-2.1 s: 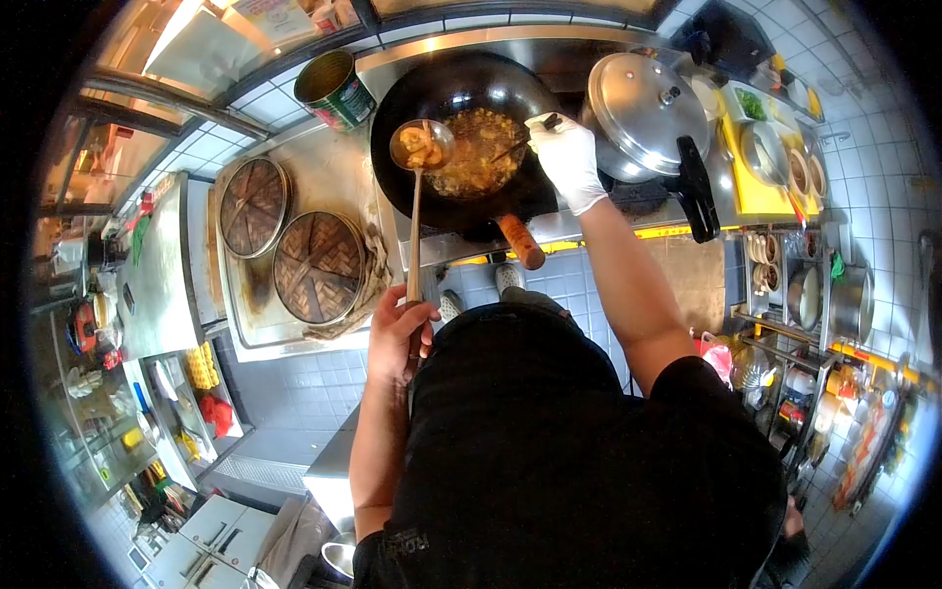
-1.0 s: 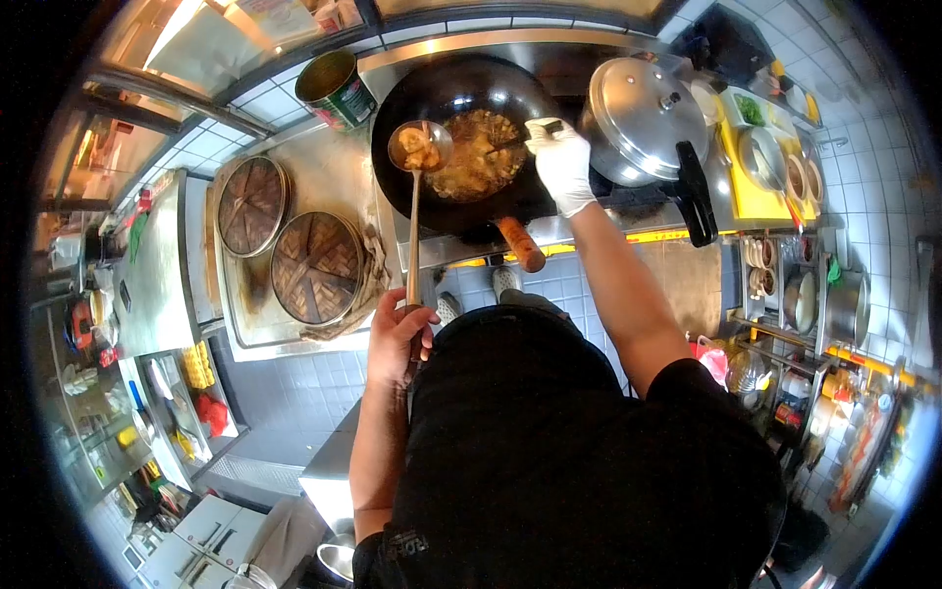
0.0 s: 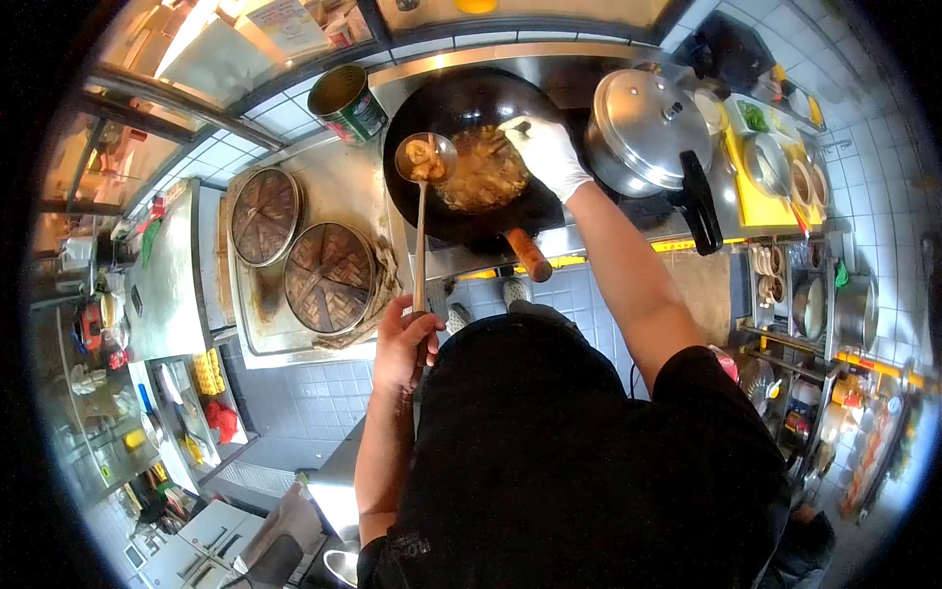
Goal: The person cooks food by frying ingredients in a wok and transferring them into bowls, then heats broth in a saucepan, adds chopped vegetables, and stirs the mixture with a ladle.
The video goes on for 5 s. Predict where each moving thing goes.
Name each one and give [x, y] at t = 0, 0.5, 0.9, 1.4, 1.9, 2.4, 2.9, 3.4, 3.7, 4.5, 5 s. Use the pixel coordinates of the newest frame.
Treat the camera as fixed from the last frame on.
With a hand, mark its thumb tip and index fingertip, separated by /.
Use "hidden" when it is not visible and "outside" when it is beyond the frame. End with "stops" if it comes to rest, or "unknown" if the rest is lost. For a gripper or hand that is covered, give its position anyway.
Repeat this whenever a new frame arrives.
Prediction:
long steel wok ladle: [421, 211] [430, 204] [440, 197] [450, 200] [473, 185] [812, 195] [836, 206] [829, 197] [829, 196] [832, 195] [851, 208]
black chopsticks: [505, 138] [526, 119] [523, 165] [512, 135] [652, 125] [878, 251] [864, 204] [842, 187] [846, 189] [847, 192] [865, 193]
portion of browned food pieces: [424, 159] [436, 155] [446, 153] [442, 158] [466, 123] [755, 111] [803, 168] [801, 178] stops
left hand: [431, 317]/[422, 301] [434, 298]/[430, 283] [442, 298]/[436, 283] [461, 301]/[452, 287] [469, 309]/[457, 286] [784, 241]/[785, 229] [833, 235]/[826, 227] [828, 232]/[820, 221] [827, 232]/[820, 221] [830, 230]/[823, 220] [855, 229]/[843, 220]
right hand: [509, 130]/[503, 127] [530, 107]/[524, 105] [532, 152]/[528, 150] [531, 130]/[522, 121] [650, 130]/[642, 102] [876, 251]/[881, 234] [870, 215]/[869, 209] [844, 191]/[841, 185] [849, 195]/[846, 188] [850, 196]/[849, 191] [873, 206]/[871, 197]

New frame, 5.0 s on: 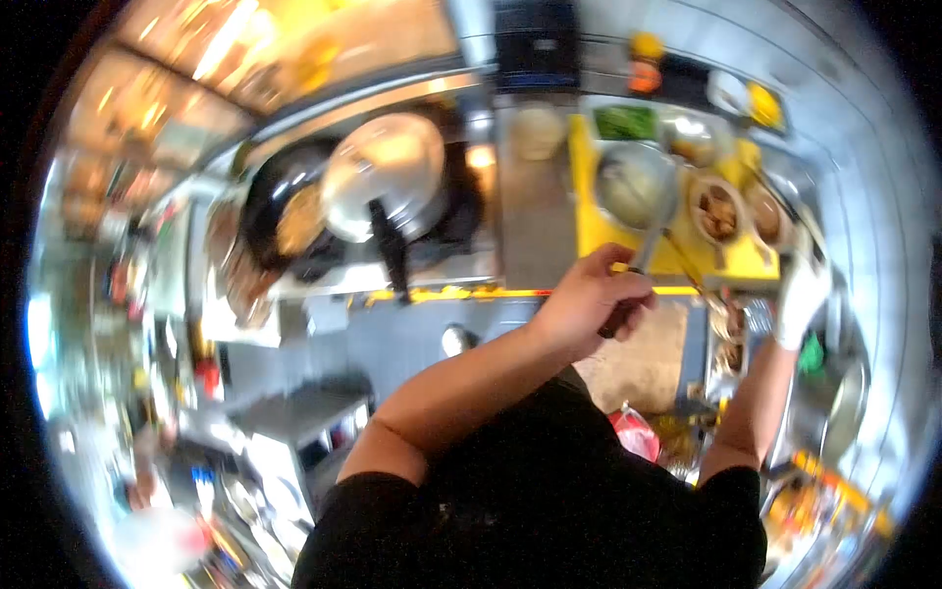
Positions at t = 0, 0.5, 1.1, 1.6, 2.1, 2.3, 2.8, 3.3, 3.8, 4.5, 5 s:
long steel wok ladle: [655, 236] [224, 240] [228, 271] [227, 274] [233, 268] [228, 270] [221, 266] stops
black chopsticks: [787, 209] [585, 211] [256, 266] [271, 239] [233, 234] [237, 225] [262, 220] [255, 217] [236, 215] [259, 215] [244, 200]
left hand: [648, 281]/[639, 261] [227, 307]/[228, 287] [235, 318]/[233, 307] [236, 343]/[230, 328] [235, 332]/[234, 319] [227, 327]/[234, 315] [223, 327]/[226, 314] [223, 324]/[226, 311] [226, 322]/[232, 310] [219, 318]/[225, 308] [220, 312]/[227, 303]
right hand: [804, 233]/[806, 216] [624, 256]/[623, 215] [257, 268]/[255, 257] [271, 235]/[270, 230] [237, 228]/[238, 225] [239, 221]/[238, 214] [262, 214]/[263, 211] [255, 216]/[257, 211] [238, 209]/[240, 205] [258, 211]/[259, 206] [243, 197]/[242, 194]

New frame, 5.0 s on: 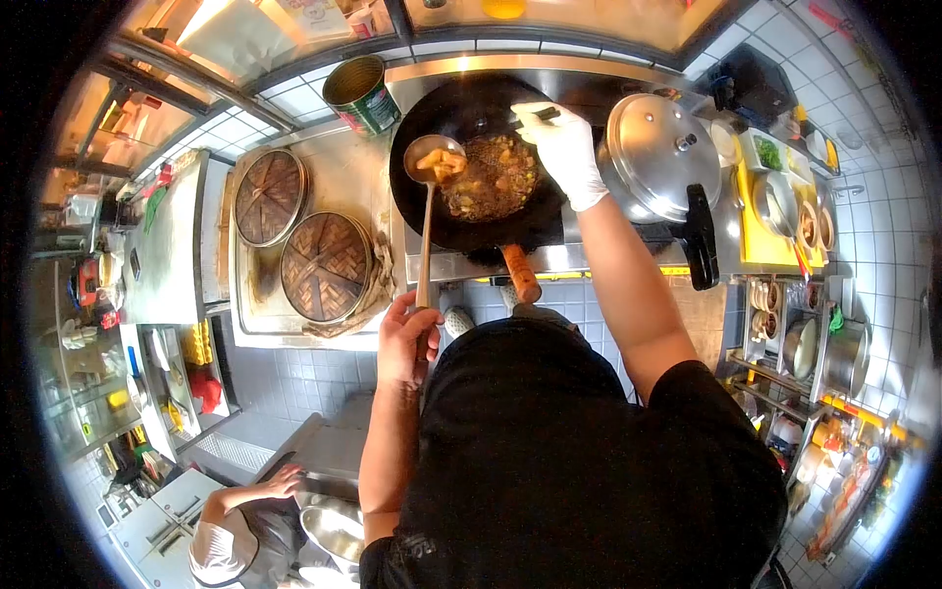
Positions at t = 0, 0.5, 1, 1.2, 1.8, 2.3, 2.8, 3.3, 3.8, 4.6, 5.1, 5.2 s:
long steel wok ladle: [428, 214] [411, 208] [420, 214] [424, 212] [416, 218] [430, 220] [430, 220] [446, 232] [452, 254] [728, 197] [843, 258] [841, 258]
black chopsticks: [515, 122] [489, 148] [501, 127] [513, 125] [512, 149] [517, 133] [519, 157] [516, 131] [571, 196] [843, 361] [817, 419] [813, 427]
portion of browned food pieces: [440, 162] [421, 152] [432, 159] [436, 159] [427, 164] [443, 163] [433, 165] [433, 177] [433, 180] [711, 107] [831, 219] [830, 223]
left hand: [432, 311]/[426, 293] [418, 312]/[410, 294] [428, 312]/[421, 292] [424, 308]/[422, 289] [425, 315]/[419, 297] [430, 313]/[428, 294] [433, 319]/[430, 301] [466, 325]/[455, 308] [459, 334]/[456, 321] [727, 305]/[724, 296] [851, 288]/[849, 289] [848, 285]/[845, 285]
right hand: [519, 118]/[510, 112] [493, 142]/[488, 140] [517, 121]/[507, 113] [521, 124]/[512, 115] [524, 136]/[519, 129] [529, 134]/[520, 121] [526, 146]/[521, 143] [533, 123]/[524, 114] [557, 199]/[546, 167] [849, 395]/[846, 383] [825, 429]/[819, 428] [822, 441]/[817, 436]

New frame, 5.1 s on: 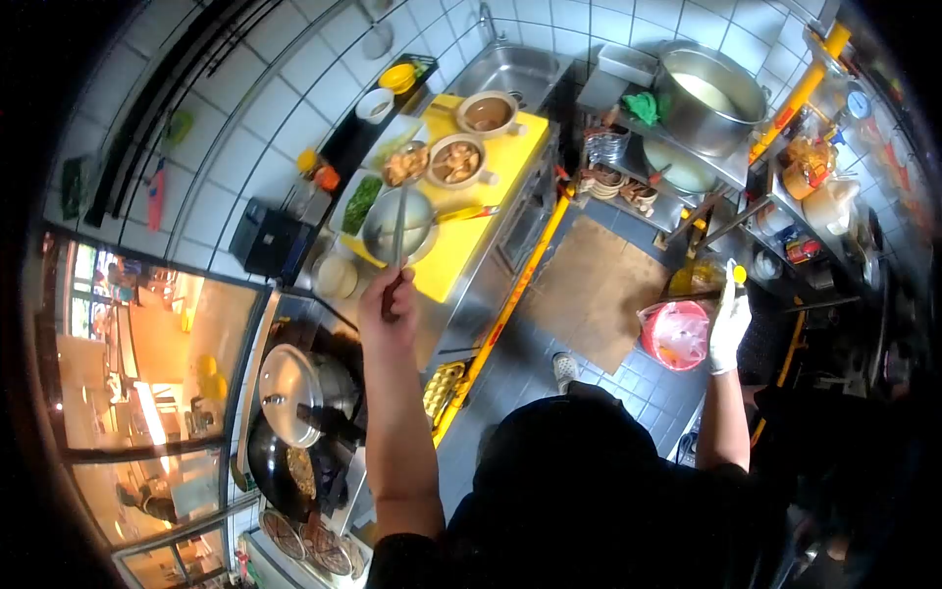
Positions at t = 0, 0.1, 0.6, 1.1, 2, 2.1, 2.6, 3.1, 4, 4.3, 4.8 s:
long steel wok ladle: [400, 214] [434, 182] [467, 134] [448, 129] [297, 510] [306, 506] [314, 493] stops
black chopsticks: [689, 306] [714, 296] [705, 265] [614, 141] [518, 192] [507, 198] [457, 229] [512, 243] [518, 228] [517, 205] [551, 172]
yellow-handled ladle: [433, 219] [433, 219] [433, 219] [433, 219] [433, 219] [433, 219] [433, 219] [433, 219] [406, 231] [401, 210] [395, 216]
portion of browned food pieces: [406, 163] [437, 141] [487, 116] stops
left hand: [389, 268]/[398, 262] [430, 221]/[435, 221] [478, 176]/[472, 167] [454, 158]/[454, 154] [338, 517]/[330, 518] [340, 518]/[331, 515] [339, 519]/[333, 521] [374, 383]/[343, 375] [423, 227]/[417, 219] [401, 204]/[400, 203] [381, 211]/[383, 213]
right hand: [729, 283]/[722, 290] [752, 286]/[741, 287] [740, 254]/[728, 259] [626, 129]/[622, 129] [457, 207]/[464, 219] [454, 211]/[460, 224] [454, 241]/[457, 242] [461, 243]/[467, 244] [461, 237]/[476, 236] [484, 209]/[499, 215] [537, 178]/[548, 186]

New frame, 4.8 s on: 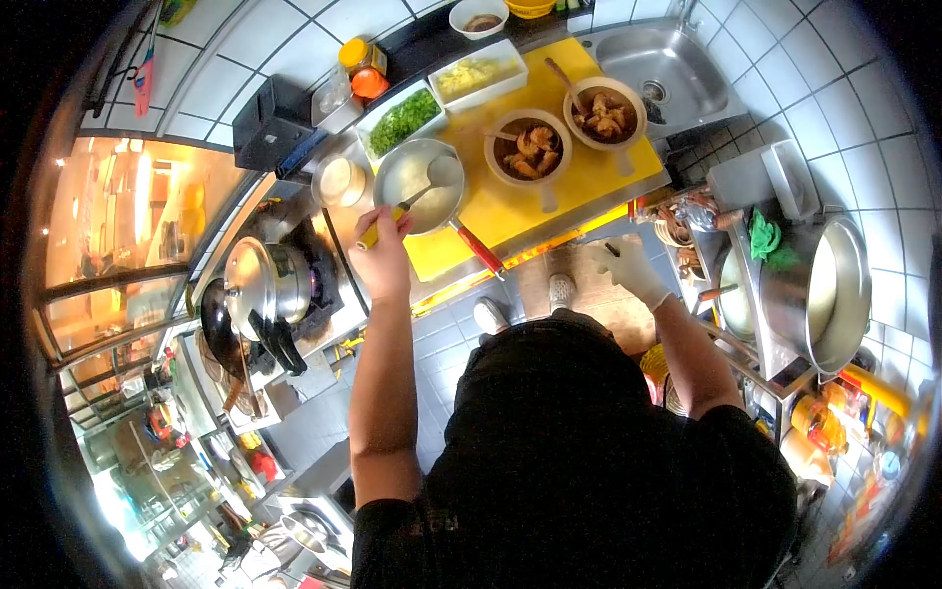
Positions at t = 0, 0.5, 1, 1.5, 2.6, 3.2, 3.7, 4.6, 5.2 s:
black chopsticks: [614, 252] [642, 265] [672, 285] [645, 266] [536, 288] [506, 388] [417, 461] [362, 457] [334, 454]
steel saucepan with red handle: [419, 186] [419, 186] [419, 186] [419, 186] [418, 186] [383, 307] [330, 414] [276, 394] [267, 393]
yellow-handled ladle: [408, 203] [375, 200] [620, 13] [592, 15] [437, 222] [396, 347] [353, 430] [298, 411] [285, 412]
left hand: [385, 212]/[389, 209] [340, 205]/[344, 205] [638, 40]/[651, 23] [597, 51]/[595, 33] [459, 252]/[442, 239] [430, 393]/[424, 371] [361, 488]/[342, 476] [228, 397]/[229, 401] [210, 402]/[211, 403]
right hand: [593, 252]/[600, 260] [628, 263]/[632, 271] [661, 280]/[662, 292] [631, 265]/[636, 273] [468, 252]/[472, 253] [454, 362]/[458, 361] [389, 447]/[390, 445] [323, 423]/[328, 419] [307, 431]/[312, 431]

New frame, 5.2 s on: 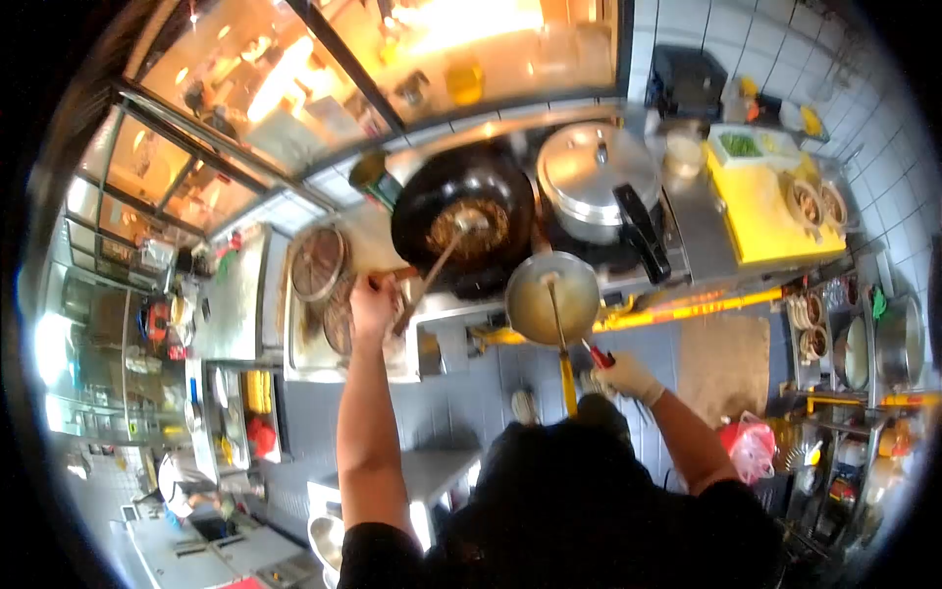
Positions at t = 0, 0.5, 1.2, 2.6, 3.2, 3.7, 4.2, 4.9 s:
long steel wok ladle: [442, 261] [433, 257] [441, 246] [440, 253] [431, 260] [460, 287] [521, 314] [440, 258]
black chopsticks: [639, 408] [590, 426] [593, 425] [600, 419] [604, 421] [608, 418] stops
steel saucepan with red handle: [552, 299] [521, 316] [526, 315] [529, 304] [532, 305] stops
yellow-handled ladle: [561, 339] [545, 342] [542, 342] [545, 336] stops
left hand: [390, 275]/[386, 280] [374, 293]/[366, 299] [427, 316]/[423, 294] [432, 291]/[434, 289] [416, 294]/[420, 294] [415, 355]/[427, 345] [471, 401]/[475, 372] [440, 318]/[444, 315]
right hand: [593, 374]/[599, 376] [564, 384]/[571, 388] [562, 383]/[570, 386] [566, 377]/[571, 379] [566, 377]/[573, 378] stops

